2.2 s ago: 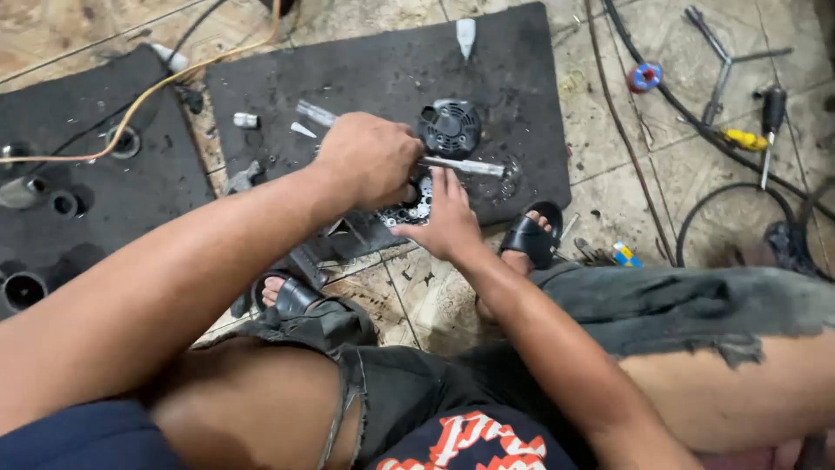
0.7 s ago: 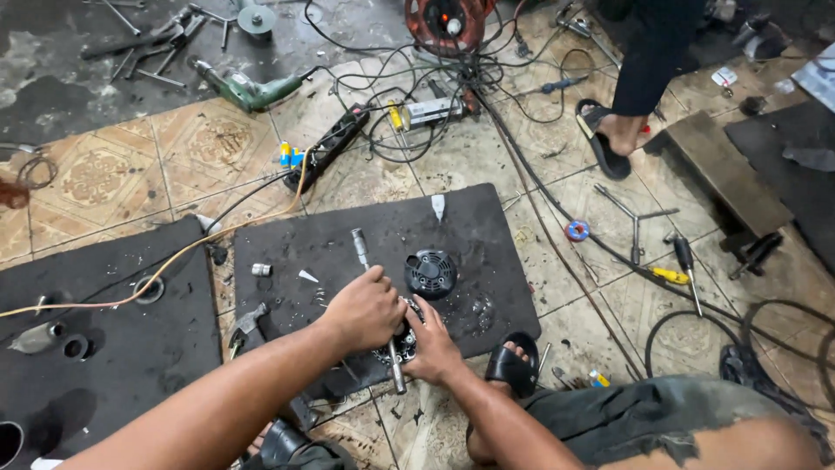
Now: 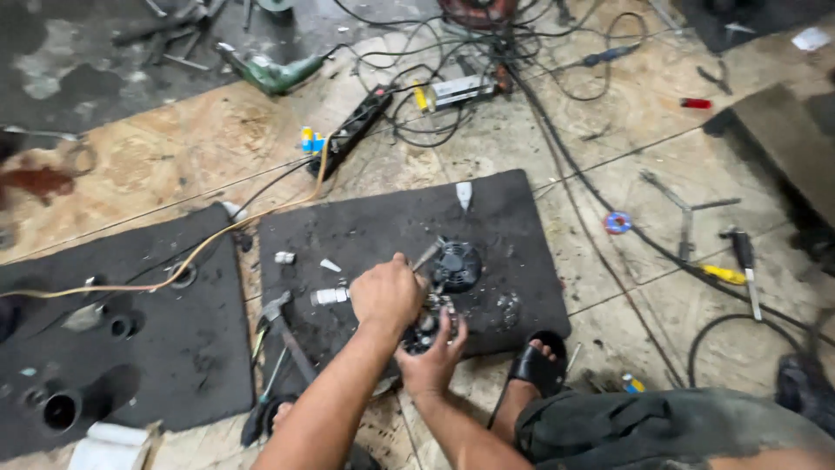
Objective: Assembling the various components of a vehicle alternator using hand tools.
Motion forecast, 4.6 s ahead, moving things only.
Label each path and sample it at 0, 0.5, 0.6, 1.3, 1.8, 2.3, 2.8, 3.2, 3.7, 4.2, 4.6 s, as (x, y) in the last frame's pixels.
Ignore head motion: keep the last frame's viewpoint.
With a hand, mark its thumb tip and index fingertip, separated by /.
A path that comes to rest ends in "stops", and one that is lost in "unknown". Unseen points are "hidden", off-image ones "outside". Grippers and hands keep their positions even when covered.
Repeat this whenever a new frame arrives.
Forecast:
Y-shaped silver socket wrench: (389, 285) (416, 297) (408, 286) (398, 304) (389, 286) (391, 277) (368, 282) (364, 283) (376, 282) (308, 264) (350, 285)
open metal alternator body: (428, 329) (412, 341) (423, 342) (411, 331) (416, 333) (414, 336) (412, 329) (399, 326) (396, 321) (397, 317) (403, 310)
left hand: (410, 275)/(398, 281) (432, 265)/(412, 285) (412, 288)/(413, 262) (409, 317)/(405, 298) (397, 302)/(401, 286) (398, 294)/(406, 291) (401, 288)/(394, 291) (366, 277)/(364, 286) (379, 273)/(382, 288) (326, 267)/(306, 257) (352, 267)/(373, 271)
right hand: (395, 344)/(442, 309) (397, 337)/(417, 309) (413, 324)/(420, 314) (405, 312)/(404, 298) (406, 314)/(404, 302) (400, 309)/(403, 298) (408, 306)/(408, 296) (397, 300)/(403, 294) (404, 298)/(398, 293) (382, 351)/(396, 289) (386, 343)/(423, 286)

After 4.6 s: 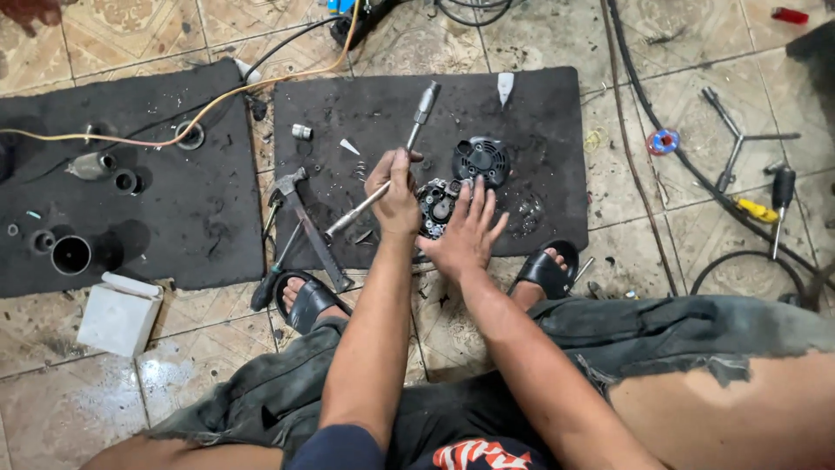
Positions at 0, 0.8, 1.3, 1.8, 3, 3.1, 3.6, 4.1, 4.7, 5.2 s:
Y-shaped silver socket wrench: (395, 172) (432, 176) (423, 169) (427, 186) (413, 182) (425, 184) (434, 181) (436, 188) (421, 188) (427, 185)
open metal alternator body: (441, 209) (448, 212) (454, 211) (443, 223) (452, 222) stops
left hand: (399, 152)/(421, 160) (437, 154)/(451, 170) (462, 181)/(434, 151) (451, 184)/(440, 181) (398, 150)/(436, 174) (424, 165)/(445, 186) (437, 198)/(441, 185) (446, 192)/(453, 181) (443, 185)/(438, 183) (453, 193)/(438, 201)
right hand: (420, 240)/(465, 186) (421, 242)/(437, 194) (433, 240)/(448, 193) (422, 255)/(446, 199) (451, 238)/(468, 229) (449, 243)/(464, 236) (448, 249)/(453, 240) (442, 253)/(448, 238) stops

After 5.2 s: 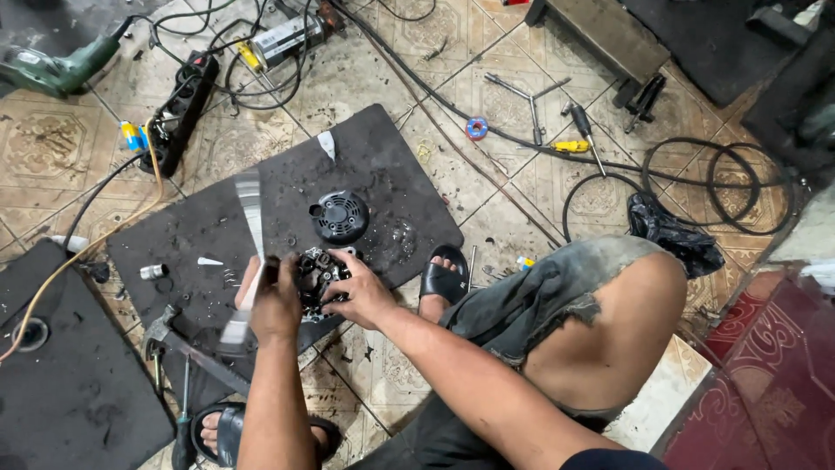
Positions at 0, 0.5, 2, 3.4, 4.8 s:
Y-shaped silver socket wrench: (261, 264) (267, 256) (236, 353) (227, 335) (218, 318)
left hand: (296, 256)/(288, 269) (294, 258)/(281, 264) (242, 329)/(256, 345) (296, 299)/(288, 291) (234, 316)/(222, 323)
right hand: (321, 311)/(321, 298) (321, 315)/(317, 283) (310, 278)/(297, 269) (331, 278)/(320, 273) (352, 253)/(341, 254)

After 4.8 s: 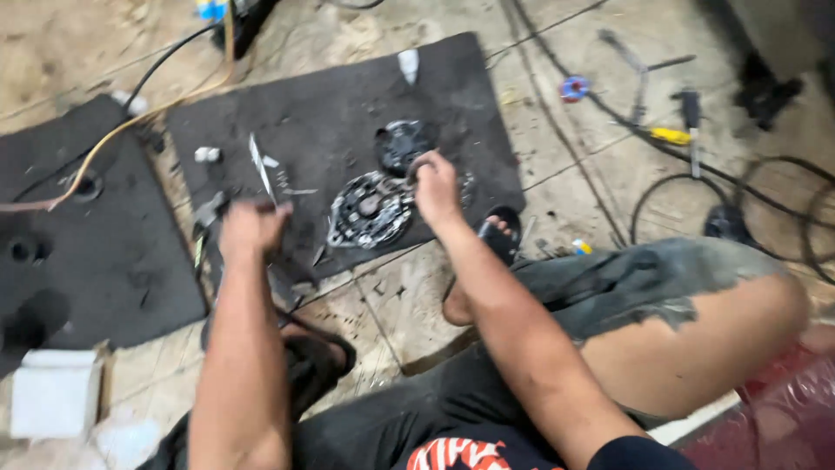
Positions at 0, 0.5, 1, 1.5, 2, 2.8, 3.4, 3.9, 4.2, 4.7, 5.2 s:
Y-shaped silver socket wrench: (271, 209) (316, 207) (321, 209) (337, 218) (325, 215) (327, 217) (350, 209) (341, 220) (362, 205) (367, 213) (352, 215)
open metal alternator body: (372, 211) (375, 219) (372, 218) (375, 223) (384, 236) (387, 230) (390, 226) (362, 231) (381, 228) (380, 228) (367, 231)
left hand: (286, 211)/(273, 214) (345, 217)/(340, 215) (346, 219)/(339, 219) (357, 229)/(348, 230) (338, 248)/(336, 241) (361, 239)/(356, 233) (369, 194)/(347, 188) (320, 185)/(367, 196) (383, 220)/(377, 204) (372, 219)/(372, 205) (368, 202)/(370, 211)
right hand: (420, 178)/(409, 176) (379, 217)/(398, 191) (372, 219)/(396, 192) (371, 220)/(402, 201) (388, 219)/(395, 196) (392, 216)/(403, 202) (398, 209)/(411, 202) (365, 238)/(374, 220) (374, 225)/(370, 214) (363, 229)/(371, 217) (358, 231)/(369, 217)

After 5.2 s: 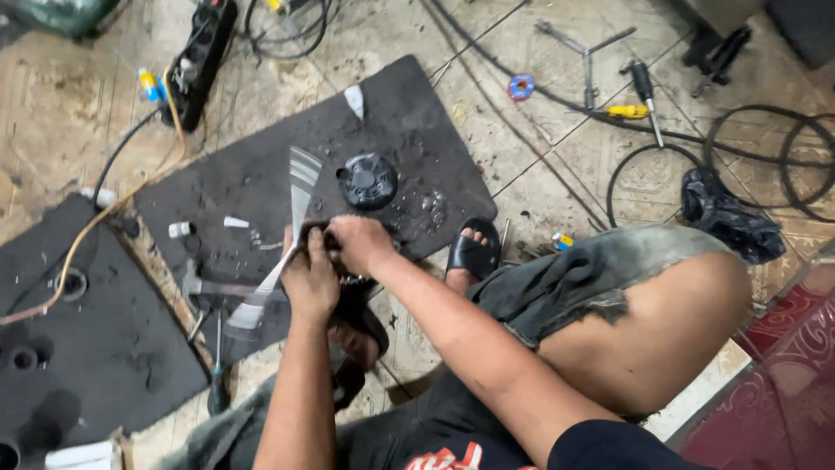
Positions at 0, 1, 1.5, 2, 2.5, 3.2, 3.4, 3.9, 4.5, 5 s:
Y-shaped silver socket wrench: (295, 248) (293, 256) (266, 254) (211, 257) (143, 296) (161, 309) stops
open metal alternator body: (342, 255) (343, 258) (336, 253) (329, 252) (317, 242) (319, 237) (322, 234) (317, 233) (328, 236) (335, 230)
left hand: (320, 230)/(327, 238) (319, 249)/(310, 252) (298, 247)/(297, 251) (236, 243)/(232, 236) (156, 293)/(159, 305) (230, 303)/(217, 298) (232, 287)/(218, 280) (262, 261)/(252, 247) (287, 252)/(284, 235) (294, 251)/(288, 231)
right hand: (331, 257)/(339, 241) (324, 254)/(336, 245) (320, 254)/(317, 243) (317, 248)/(313, 238) (362, 167)/(361, 176) (303, 204)/(318, 196) (320, 207)/(339, 210) (303, 216)/(319, 193) (312, 212)/(312, 200) (312, 201)/(317, 194)

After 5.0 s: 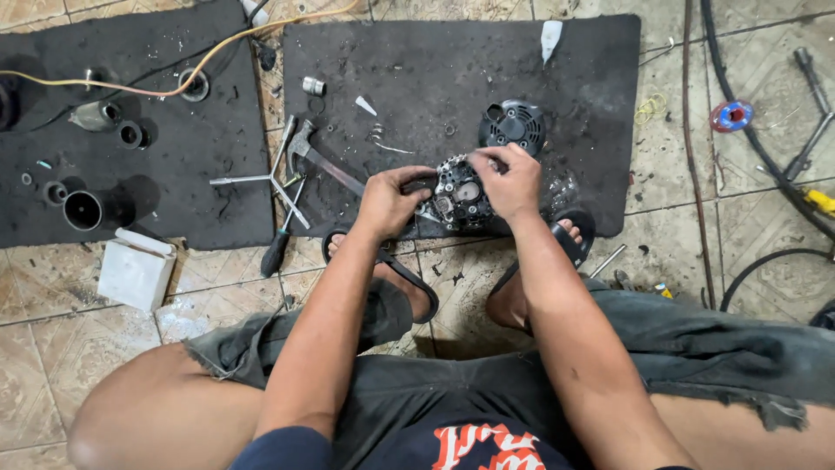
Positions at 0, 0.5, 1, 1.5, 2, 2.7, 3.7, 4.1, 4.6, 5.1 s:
black vented alternator end cover: (513, 129) (508, 126) (528, 118) (547, 116) (540, 116) (552, 92) (463, 185) (468, 188) (472, 189) (516, 176)
left hand: (428, 198)/(433, 176) (372, 157)/(370, 146) (373, 154)/(373, 143) (372, 147)/(371, 135) (425, 156)/(425, 138) (532, 87)/(514, 68) (440, 220)/(417, 205) (442, 218)/(422, 202) (447, 220)/(426, 202) (522, 148)/(506, 75)
right hand: (471, 158)/(478, 153) (516, 162)/(537, 101) (519, 148)/(555, 87) (530, 161)/(544, 110) (529, 151)/(556, 76) (572, 82)/(596, 97) (473, 166)/(493, 155) (475, 166)/(498, 158) (485, 166)/(507, 164) (546, 144)/(539, 127)

